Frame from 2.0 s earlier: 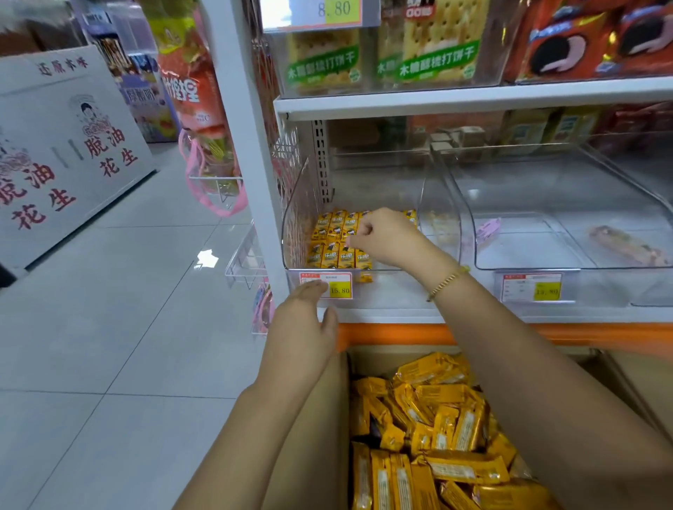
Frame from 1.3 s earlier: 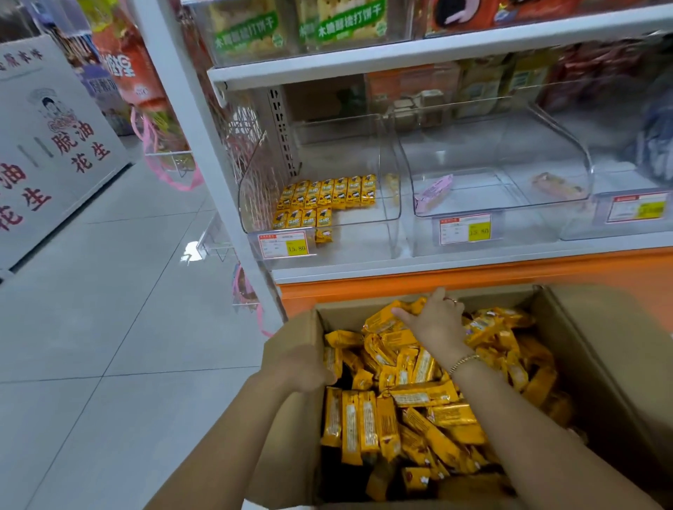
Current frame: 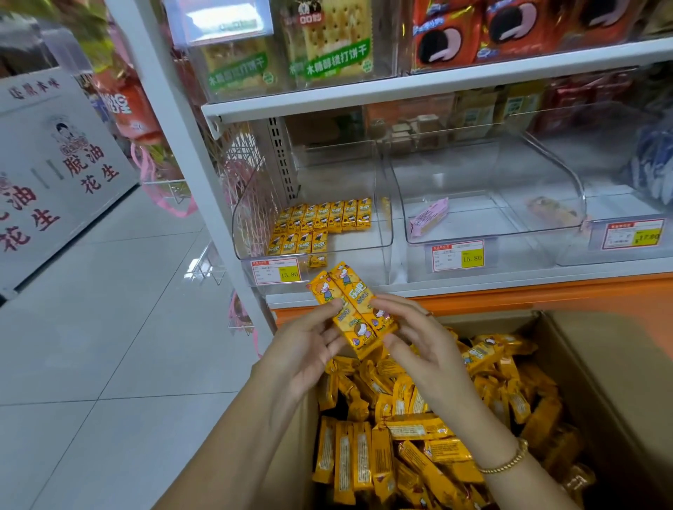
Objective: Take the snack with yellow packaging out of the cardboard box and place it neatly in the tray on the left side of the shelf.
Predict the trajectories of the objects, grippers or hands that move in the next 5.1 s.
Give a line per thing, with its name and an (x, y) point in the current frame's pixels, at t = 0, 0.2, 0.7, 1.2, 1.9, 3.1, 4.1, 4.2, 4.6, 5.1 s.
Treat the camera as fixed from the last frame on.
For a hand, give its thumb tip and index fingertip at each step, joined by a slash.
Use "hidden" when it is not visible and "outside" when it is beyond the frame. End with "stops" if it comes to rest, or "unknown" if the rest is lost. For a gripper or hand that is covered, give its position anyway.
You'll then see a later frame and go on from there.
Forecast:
pair of yellow snack packs: (352, 308) (345, 284) (335, 207) (347, 246) (340, 247) stops
pair of yellow snack packs: hidden hidden hidden hidden hidden (403, 391) (350, 311) (345, 295) (340, 261) (333, 210)
left hand: (345, 303)/(353, 295) (347, 289)/(351, 278) (296, 265)/(289, 236) (291, 267)/(285, 228) (318, 337)/(321, 330) (318, 412)/(304, 420) (333, 310)/(355, 307) (329, 301)/(352, 295) (325, 273)/(342, 261) (316, 247)/(318, 223)
right hand: (379, 336)/(365, 304) (340, 329)/(363, 294) (319, 211)/(345, 202) (327, 245)/(344, 240) (356, 293)/(366, 296) (391, 400)/(410, 381) (367, 345)/(358, 321) (368, 338)/(358, 311) (328, 306)/(347, 285) (322, 231)/(340, 204)

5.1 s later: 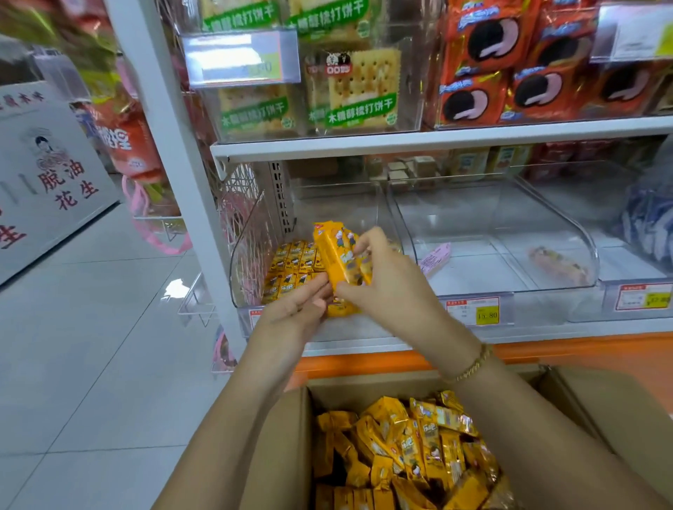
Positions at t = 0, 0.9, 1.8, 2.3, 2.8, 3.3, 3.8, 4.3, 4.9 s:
pair of yellow snack packs: (343, 258) (358, 241) (370, 291) stops
yellow snack pack: hidden hidden hidden hidden hidden (458, 401) (456, 414) (431, 395) (375, 215)
yellow snack pack: hidden hidden hidden hidden hidden hidden hidden (456, 400) (395, 230)
left hand: (327, 301)/(328, 273) (339, 290)/(353, 299) (356, 297)/(360, 272) (380, 298)/(353, 283) (382, 289)/(356, 291) (348, 380)/(346, 395) (329, 444)/(317, 447) (444, 416)/(438, 409) (372, 218)/(369, 205)
right hand: (335, 285)/(355, 255) (350, 259)/(353, 228) (373, 276)/(368, 273) (393, 236)/(393, 228) (403, 253)/(418, 260) (454, 412)/(470, 404) (448, 427)/(460, 405) (459, 428)/(443, 393) (395, 269)/(383, 218)

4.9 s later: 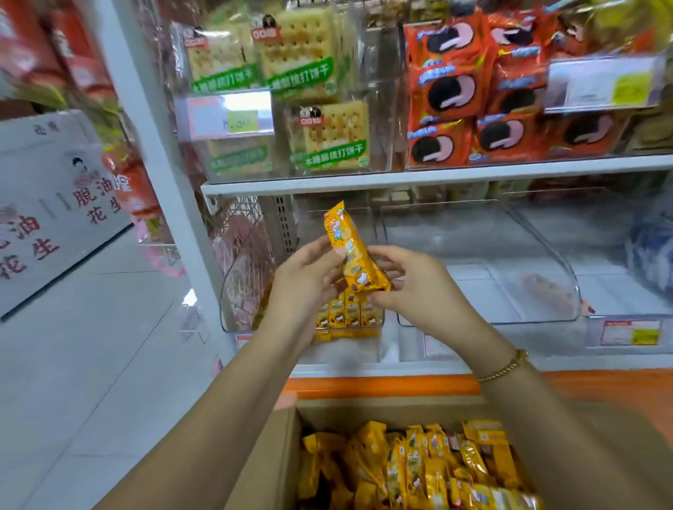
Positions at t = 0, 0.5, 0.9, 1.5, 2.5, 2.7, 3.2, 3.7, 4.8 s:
yellow snack pack: (349, 248) (314, 259) (305, 310) (356, 270) (355, 273) (354, 272) (351, 275) (352, 276) (272, 276)
yellow snack pack: (368, 263) (343, 252) (343, 247) (359, 241) (362, 273) (362, 273) (363, 278) (365, 280) (365, 274)
left hand: (344, 252)/(344, 238) (318, 250)/(316, 239) (311, 287)/(309, 286) (364, 278)/(363, 256) (355, 280)/(351, 262) (355, 281)/(350, 261) (350, 278)/(347, 259) (350, 281)/(349, 261) (265, 312)/(269, 316)
right hand: (367, 300)/(358, 250) (353, 265)/(334, 232) (351, 260)/(346, 237) (367, 242)/(362, 245) (368, 268)/(366, 264) (366, 274)/(367, 265) (360, 280)/(360, 260) (362, 282)/(358, 264) (272, 285)/(268, 267)

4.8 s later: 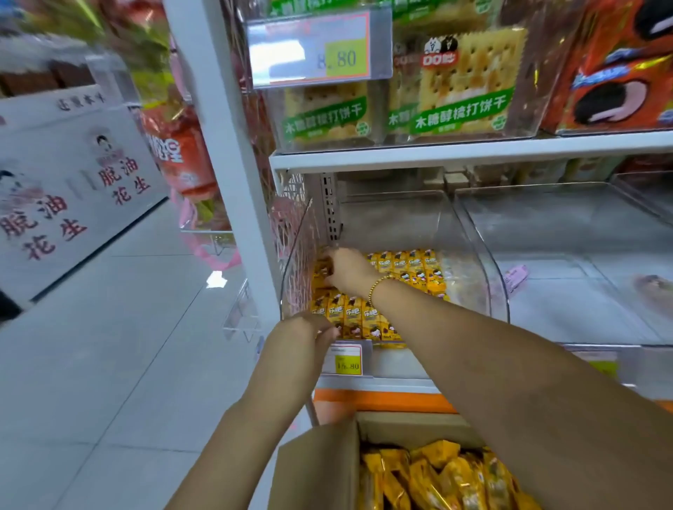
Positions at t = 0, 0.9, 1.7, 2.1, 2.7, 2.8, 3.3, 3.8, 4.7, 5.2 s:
pair of yellow snack packs: hidden (446, 494) (422, 498) outside outside outside outside (476, 432) (351, 272) (348, 263)
left hand: (334, 318)/(336, 323) outside outside outside outside outside outside (446, 433)/(472, 416) (351, 354)/(350, 313) (344, 389)/(348, 406)
right hand: (326, 281)/(319, 259) outside/(446, 455) outside/(431, 476) outside/(421, 496) outside outside outside/(525, 473) (510, 495)/(496, 452) (333, 269)/(353, 261) (353, 286)/(372, 309)

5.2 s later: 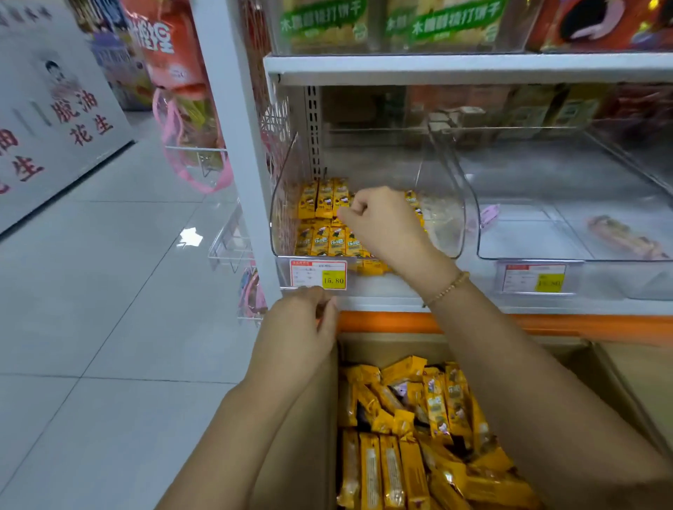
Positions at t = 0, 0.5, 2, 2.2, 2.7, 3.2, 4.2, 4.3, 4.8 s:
pair of yellow snack packs: (403, 471) (401, 474) (450, 349) (438, 336) (384, 254) (376, 178) (363, 197) stops
left hand: (331, 296)/(334, 311) (344, 430)/(332, 428) (452, 381)/(450, 364) (432, 358)/(437, 346) (400, 284)/(396, 268) (351, 263)/(352, 228) (335, 333)/(324, 360) (323, 374)/(320, 388) (323, 444)/(318, 432)
right hand: (341, 207)/(358, 229) outside/(386, 455) (485, 328)/(469, 304) (497, 333)/(466, 295) (399, 248)/(424, 232) (358, 176)/(377, 184) (366, 262)/(371, 272) (369, 322)/(370, 332) outside/(354, 448)

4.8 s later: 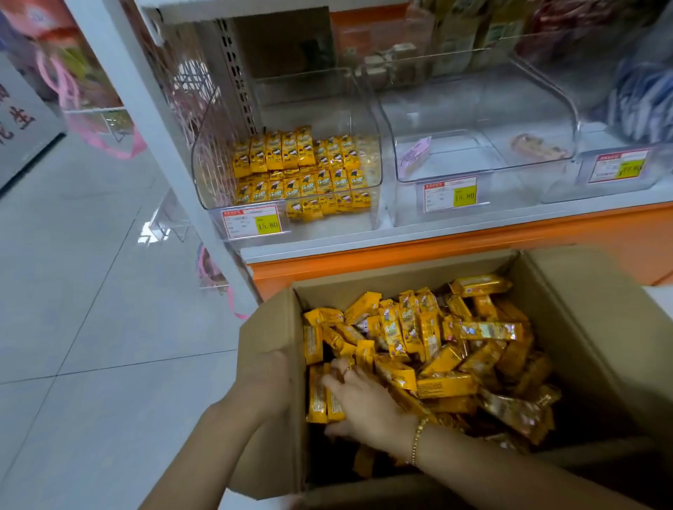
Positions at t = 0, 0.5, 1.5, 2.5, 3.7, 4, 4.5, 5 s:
pair of yellow snack packs: (325, 393) (330, 334) (273, 151) (321, 139) (328, 142) stops
pair of yellow snack packs: (421, 324) (421, 324) (421, 324) (421, 324) (417, 305) (417, 302) (371, 285) (302, 198)
left hand: (287, 376)/(283, 368) (310, 364)/(304, 336) (284, 191)/(271, 188) (284, 206)/(284, 180) (307, 360)/(292, 372) (304, 359)/(291, 372) (356, 299)/(352, 288) (286, 203)/(298, 205)
right hand: (327, 428)/(319, 376) (327, 336)/(327, 319) (258, 175)/(299, 152) (323, 126)/(328, 143) (380, 337)/(419, 299) (384, 323)/(419, 302) (359, 308)/(364, 266) (286, 240)/(318, 156)

